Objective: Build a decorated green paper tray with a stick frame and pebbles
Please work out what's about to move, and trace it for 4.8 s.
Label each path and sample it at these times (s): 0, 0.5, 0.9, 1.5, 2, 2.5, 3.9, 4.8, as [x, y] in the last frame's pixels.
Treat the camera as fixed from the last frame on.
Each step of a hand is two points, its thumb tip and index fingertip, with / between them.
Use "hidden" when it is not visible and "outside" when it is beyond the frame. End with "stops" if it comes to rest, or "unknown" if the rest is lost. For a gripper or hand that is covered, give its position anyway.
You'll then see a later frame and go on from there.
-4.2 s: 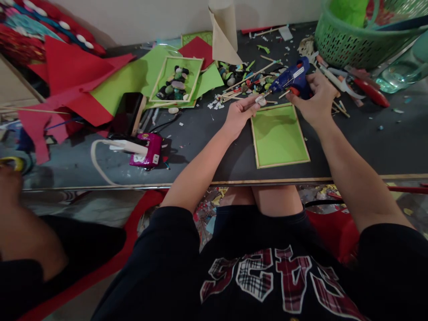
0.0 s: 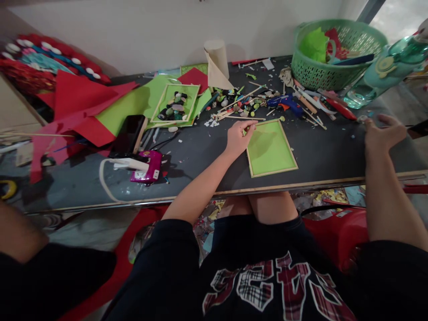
blue hot glue gun: [286, 103] [286, 103] [285, 100] [292, 94] [293, 97] stops
green paper tray with stick frame: [270, 148] [270, 148] [269, 148] [262, 145] [262, 150] stops
small grey pebble: hidden hidden hidden hidden hidden [246, 116] [249, 120] [252, 123]
left hand: [255, 123]/[257, 123] [240, 123]/[239, 119] [243, 129]/[242, 128] [239, 126]/[241, 125] [242, 127]/[246, 126] [246, 121]/[244, 112] [250, 121]/[250, 116] [249, 130]/[253, 128]

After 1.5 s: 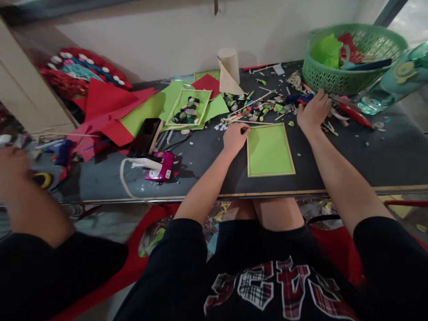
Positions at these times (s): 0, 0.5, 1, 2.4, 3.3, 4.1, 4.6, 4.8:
small grey pebble: hidden hidden [254, 121] [258, 126] [260, 128] [265, 129] stops
thin white tape roll: hidden hidden hidden hidden hidden [326, 105] [288, 106] [268, 106]
left hand: [247, 130]/[249, 129] [250, 131]/[254, 130] [255, 125]/[253, 116] [258, 125]/[259, 121] [257, 134]/[261, 132] [259, 138]/[250, 139] [251, 135]/[247, 140] [249, 134]/[247, 138]
right hand: [301, 106]/[317, 93] [258, 119]/[252, 117] [262, 120]/[257, 121] [258, 128]/[257, 128] [258, 136]/[259, 128] [331, 119]/[341, 109] unknown

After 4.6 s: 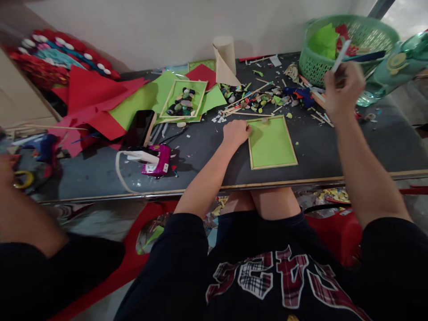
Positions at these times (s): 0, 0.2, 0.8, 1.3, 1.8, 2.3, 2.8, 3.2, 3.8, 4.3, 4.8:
thin white tape roll: [286, 97] [267, 96] [264, 110] [265, 108] [265, 119] [269, 120] [290, 105] [298, 102] stops
left hand: [249, 128]/[245, 133] [247, 127]/[244, 131] [258, 122]/[258, 99] [257, 123]/[263, 111] [262, 120]/[259, 120] [266, 124]/[264, 127] [254, 115]/[251, 118] [256, 116]/[252, 119] [261, 119]/[254, 112] [263, 118]/[250, 121] [262, 119]/[248, 121]

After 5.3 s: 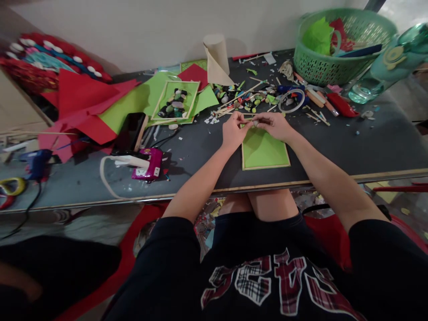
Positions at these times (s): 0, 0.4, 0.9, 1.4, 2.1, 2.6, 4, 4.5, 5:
left hand: [256, 121]/[243, 123] [258, 121]/[251, 121] [258, 125]/[260, 116] [257, 121]/[255, 121] [259, 123]/[252, 124] [258, 123]/[254, 122] [257, 122]/[252, 122] [253, 120]/[250, 117] [250, 122]/[252, 124]
right hand: [256, 126]/[250, 122] [256, 123]/[252, 121] [262, 119]/[253, 118] [257, 123]/[250, 121] [256, 124]/[250, 121] [257, 123]/[250, 122] [255, 124]/[249, 120] [256, 122]/[251, 118] [253, 125]/[250, 122]

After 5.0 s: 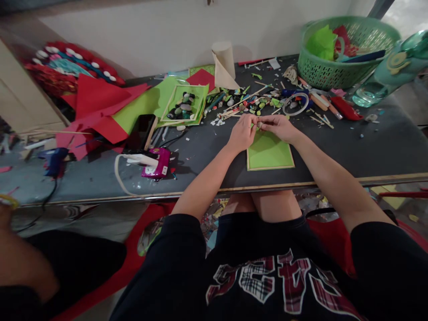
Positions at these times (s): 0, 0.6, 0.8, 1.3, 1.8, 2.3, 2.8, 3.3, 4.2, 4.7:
left hand: [255, 124]/[256, 126] [253, 122]/[256, 121] [260, 123]/[259, 121] [258, 123]/[256, 126] [260, 125]/[261, 117] [261, 125]/[261, 120] [262, 126]/[259, 124] [262, 126]/[258, 127] [262, 127]/[258, 127] [259, 123]/[259, 121]
right hand: [258, 127]/[254, 124] [259, 123]/[256, 119] [261, 123]/[256, 118] [259, 126]/[255, 122] [263, 119]/[258, 127] [263, 122]/[261, 128] [261, 124]/[261, 129] [261, 127]/[259, 132] [260, 126]/[259, 131] [262, 122]/[259, 128]

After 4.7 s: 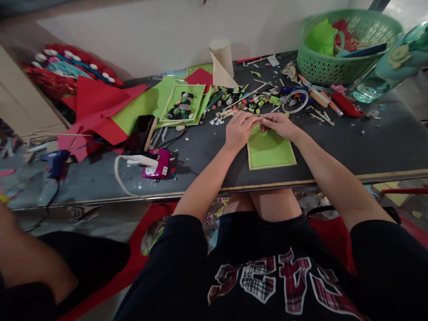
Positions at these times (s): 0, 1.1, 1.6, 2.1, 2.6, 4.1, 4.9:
small grey pebble: [261, 120] [259, 122] [261, 119] [262, 118] [261, 117] [262, 134] [260, 130]
left hand: [258, 121]/[259, 120] [239, 112]/[239, 117] [260, 140]/[259, 134] [261, 134]/[258, 136] [260, 137]/[258, 137] [263, 136]/[261, 137] [256, 125]/[257, 114]
right hand: [262, 121]/[258, 127] [258, 125]/[256, 125] [261, 122]/[260, 120] [262, 120]/[260, 119] [263, 118]/[261, 116] [260, 136]/[261, 133] [256, 131]/[260, 130]

